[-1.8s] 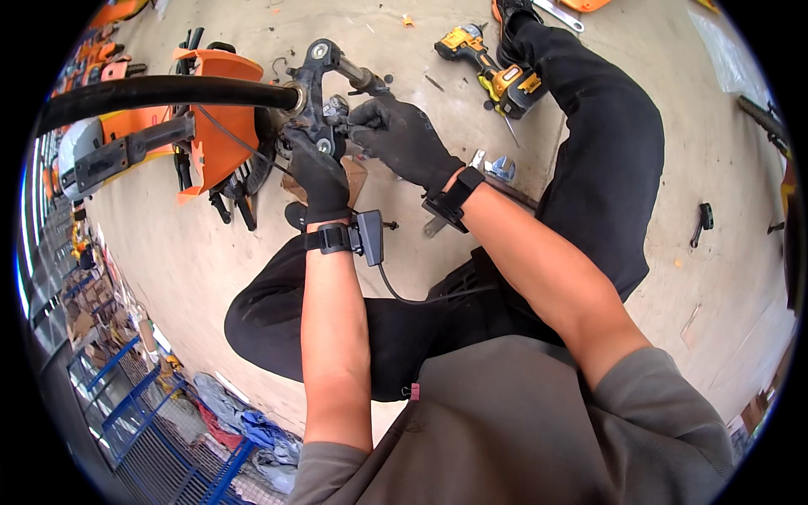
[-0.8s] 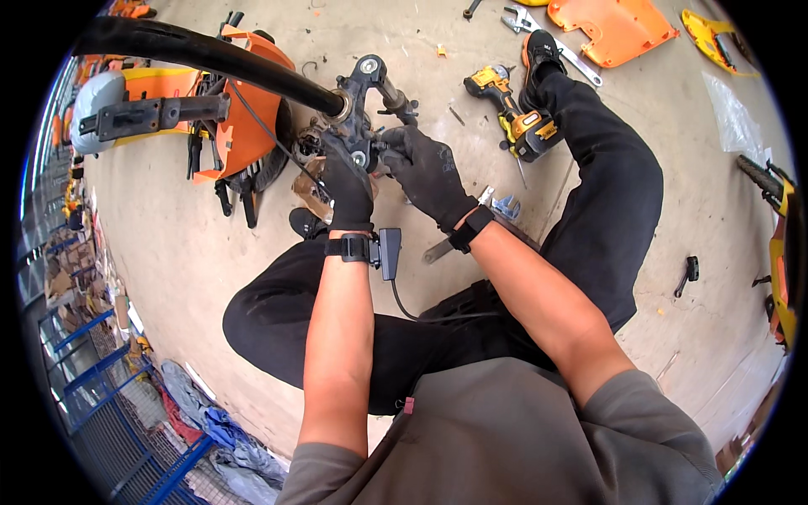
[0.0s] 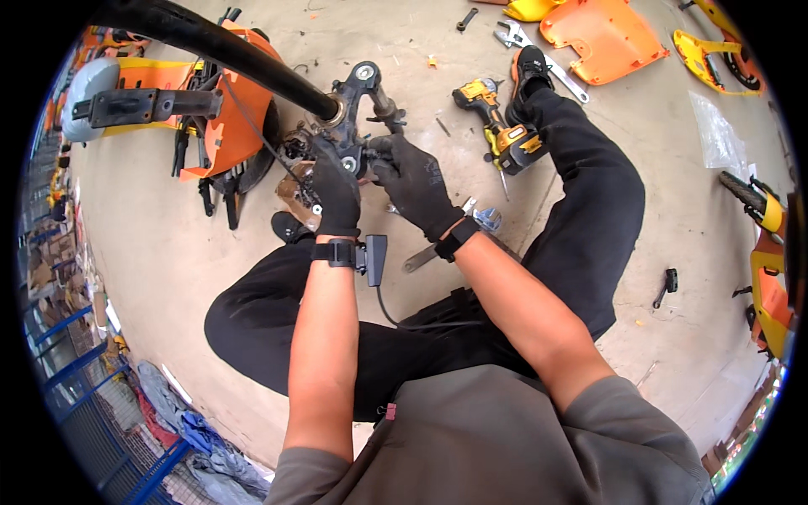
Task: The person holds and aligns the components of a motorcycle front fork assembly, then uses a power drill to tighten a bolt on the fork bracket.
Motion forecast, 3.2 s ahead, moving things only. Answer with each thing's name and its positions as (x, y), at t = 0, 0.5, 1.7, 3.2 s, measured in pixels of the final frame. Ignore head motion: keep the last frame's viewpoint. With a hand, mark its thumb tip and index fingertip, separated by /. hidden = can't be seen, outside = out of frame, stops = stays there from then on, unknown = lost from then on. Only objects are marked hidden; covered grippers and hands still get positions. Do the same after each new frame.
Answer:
black motorcycle front fork assembly: (346, 111) (342, 116) (334, 122) (346, 116)
yellow DeWalt cordless impact driver: (495, 121) (495, 121) (495, 121) (467, 199)
left hand: (331, 148)/(335, 138) (336, 154)/(330, 136) (329, 149)/(322, 136) (318, 136)/(348, 130)
right hand: (377, 161)/(377, 147) (375, 166)/(375, 151) (407, 143)/(412, 126) (455, 211)/(450, 190)

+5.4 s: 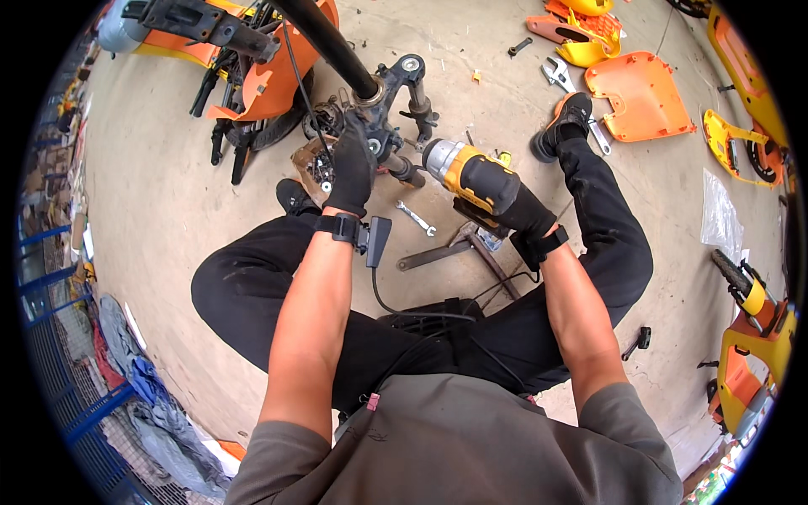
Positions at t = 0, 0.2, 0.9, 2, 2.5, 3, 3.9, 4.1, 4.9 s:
left hand: (355, 116)/(383, 122) (383, 124)/(387, 118) (350, 116)/(379, 113) (345, 111)/(374, 111) (346, 111)/(374, 111) (348, 112)/(375, 112) (350, 115)/(378, 108) (349, 113)/(376, 111) (358, 127)/(367, 117)
right hand: (470, 206)/(461, 183) (472, 213)/(463, 194) (469, 217)/(460, 187) (472, 200)/(462, 163) (467, 211)/(458, 177) (473, 199)/(462, 162) (473, 199)/(460, 159) (474, 199)/(462, 163) (475, 199)/(462, 169)

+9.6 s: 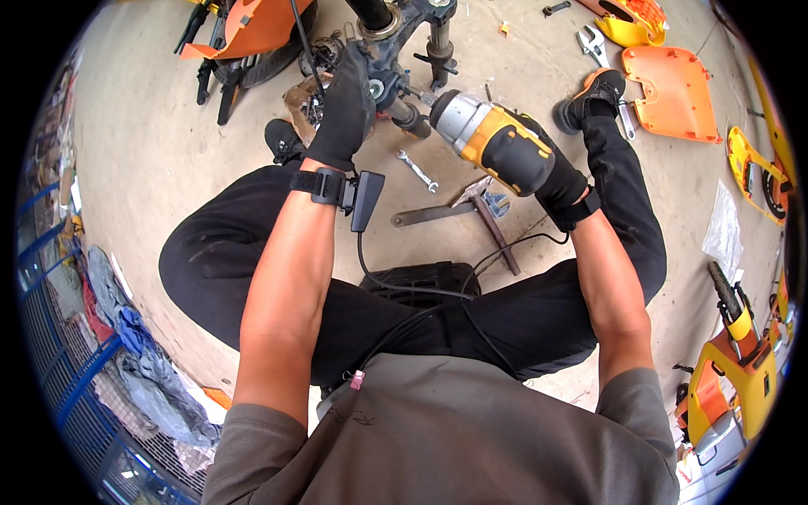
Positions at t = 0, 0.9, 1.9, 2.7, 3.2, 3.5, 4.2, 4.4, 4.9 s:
yellow DeWalt cordless impact driver: (494, 143) (495, 141) (491, 142) (495, 141) (507, 152) (500, 146) (491, 151) stops
left hand: (369, 71)/(372, 55) (364, 69)/(373, 57) (368, 70)/(373, 58) (363, 67)/(374, 59) (391, 71)/(379, 50) (391, 73)/(381, 49) (383, 60)/(389, 53) (389, 74)/(381, 52) (388, 68)/(388, 50)
right hand: (486, 165)/(475, 121) (485, 161)/(474, 124) (487, 162)/(478, 121) (490, 165)/(479, 120) (508, 177)/(499, 137) (499, 176)/(492, 135) (491, 179)/(485, 141) (489, 179)/(483, 142) (485, 182)/(480, 149)

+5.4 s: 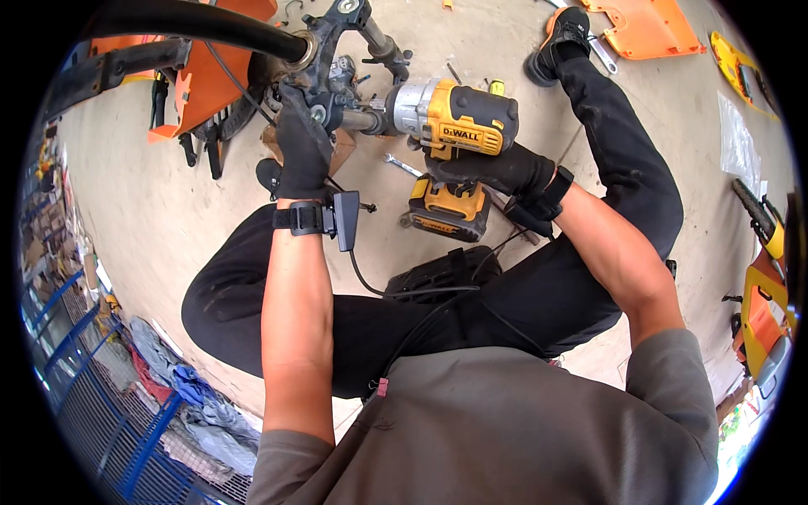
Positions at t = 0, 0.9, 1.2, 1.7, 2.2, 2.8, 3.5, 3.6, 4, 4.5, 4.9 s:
black motorcycle front fork assembly: (317, 57) (317, 58) (318, 56) (317, 57) (316, 56) (319, 55) (315, 58) (320, 55) (322, 52) (345, 54) (330, 53)
yellow DeWalt cordless impact driver: (454, 146) (448, 147) (448, 146) (447, 143) (446, 137) (448, 131) (497, 98) (505, 95) (530, 122) (525, 126) (527, 131)
left hand: (318, 89)/(321, 75) (320, 89)/(320, 79) (305, 87)/(325, 76) (336, 92)/(321, 73) (298, 86)/(323, 75) (314, 83)/(324, 72) (281, 79)/(320, 66) (280, 76)/(324, 63) (335, 70)/(330, 62) (362, 73)/(358, 62) (352, 68)/(341, 55)
right hand: (443, 171)/(425, 143) (440, 170)/(421, 139) (441, 169)/(423, 140) (440, 167)/(425, 143) (443, 167)/(428, 140) (446, 166)/(432, 139) (491, 112)/(492, 91) (506, 108)/(510, 88) (521, 120)/(527, 110) (515, 115)/(521, 109) (417, 107)/(419, 107)

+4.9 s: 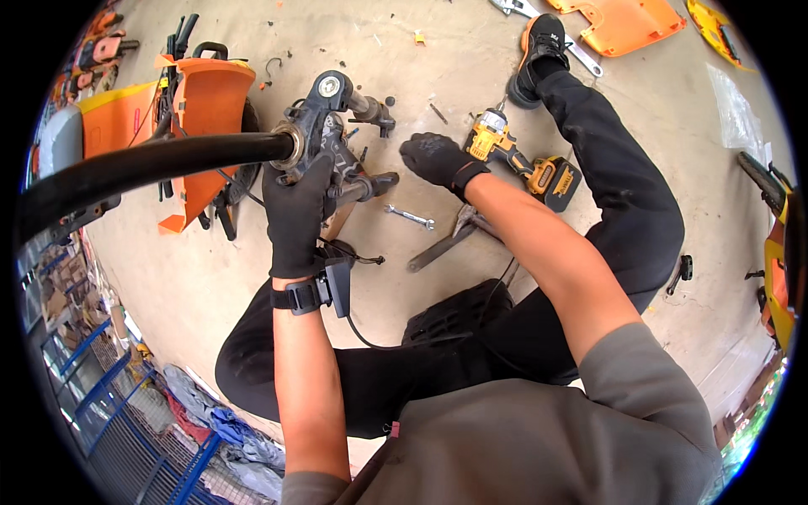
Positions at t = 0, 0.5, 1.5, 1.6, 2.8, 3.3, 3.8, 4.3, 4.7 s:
small dark clamp bolt: hidden hidden (352, 131) (353, 131) (349, 132) (348, 131) (347, 133) (347, 111) hidden
left hand: (330, 156)/(319, 141) (331, 176)/(317, 162) (331, 155)/(319, 134) (331, 155)/(319, 133) (332, 157)/(317, 136) (332, 155)/(320, 134) (330, 155)/(315, 133) (330, 153)/(320, 133) (333, 156)/(315, 128)
right hand: (409, 158)/(411, 155) (368, 173)/(360, 164) (382, 109)/(378, 92) (380, 108)/(377, 92) (372, 110)/(371, 101) (362, 112)/(359, 103) (361, 109)/(359, 106) (357, 107)/(360, 101) (358, 102)/(364, 102)

